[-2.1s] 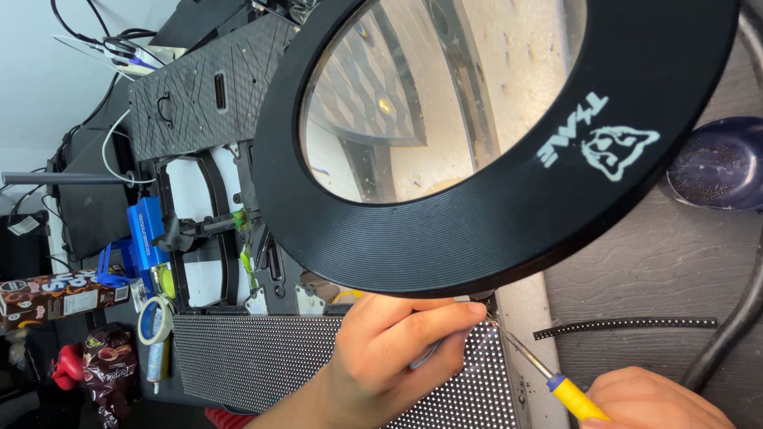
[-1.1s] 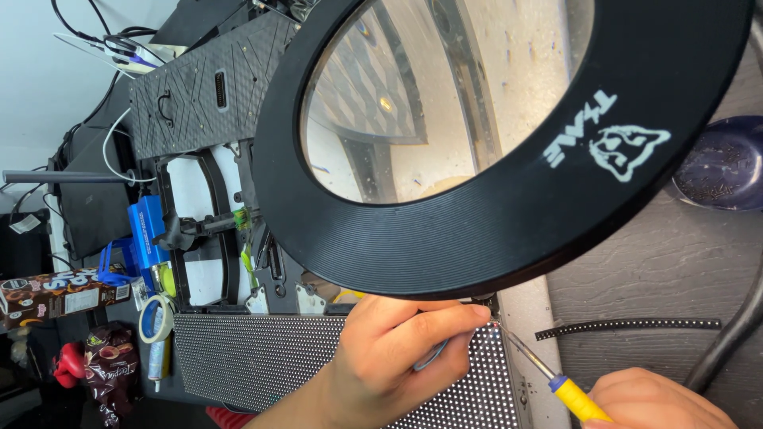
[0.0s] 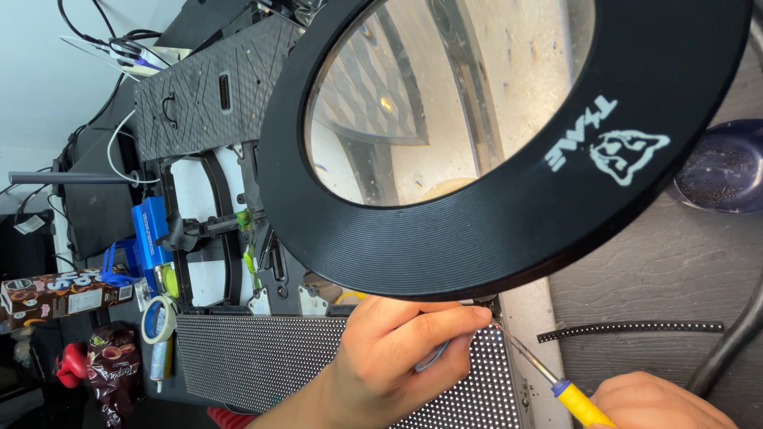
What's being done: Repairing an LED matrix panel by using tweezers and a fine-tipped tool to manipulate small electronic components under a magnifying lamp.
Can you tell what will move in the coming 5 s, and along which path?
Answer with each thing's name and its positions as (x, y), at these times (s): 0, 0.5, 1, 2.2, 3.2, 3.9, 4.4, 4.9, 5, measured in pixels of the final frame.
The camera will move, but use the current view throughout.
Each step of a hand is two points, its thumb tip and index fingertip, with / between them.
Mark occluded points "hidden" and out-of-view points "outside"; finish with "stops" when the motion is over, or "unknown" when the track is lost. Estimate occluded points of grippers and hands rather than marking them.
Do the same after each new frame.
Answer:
yellow and blue soldering iron: (581, 405) (583, 409) (619, 414) outside outside (605, 398) (598, 404) (592, 401) (590, 400)
small blue solder wire spool: (430, 356) (430, 357) (404, 339) (344, 235) (328, 238) (328, 238) (328, 238) hidden hidden
metal tweezers: hidden hidden hidden (393, 369) (397, 342) (391, 327) (403, 329) (415, 329) (415, 329)
left hand: (465, 321)/(482, 317) (465, 321)/(482, 316) (445, 331)/(429, 321) (330, 294)/(297, 291) (398, 415)/(399, 392) (405, 352)/(420, 329) (433, 339)/(431, 325) (460, 325)/(447, 311) (460, 322)/(447, 311)
right hand: outside outside outside outside outside outside/(611, 420) outside outside outside

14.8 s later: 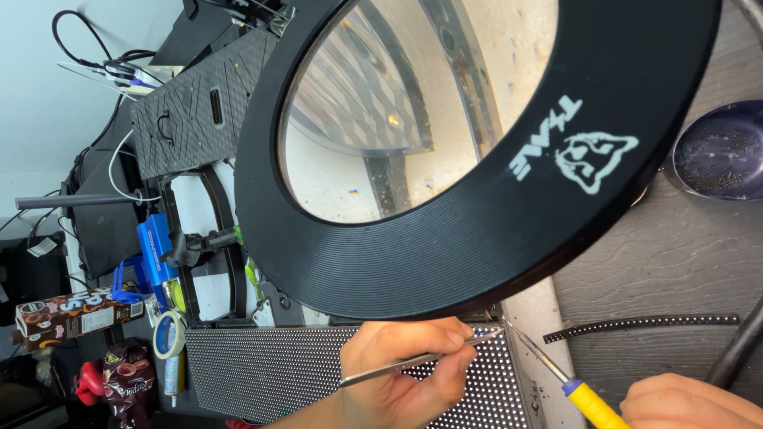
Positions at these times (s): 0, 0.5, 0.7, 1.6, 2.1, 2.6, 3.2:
yellow and blue soldering iron: (595, 408) (595, 408) (595, 408) (594, 407) (595, 409) (604, 404) outside
metal tweezers: (421, 360) (420, 358) (420, 358) (420, 359) (420, 358) (368, 328) hidden
left hand: (465, 347)/(454, 334) (464, 345)/(455, 336) (464, 347)/(454, 336) (464, 349)/(455, 336) (461, 347)/(451, 334) (407, 330)/(394, 319) outside

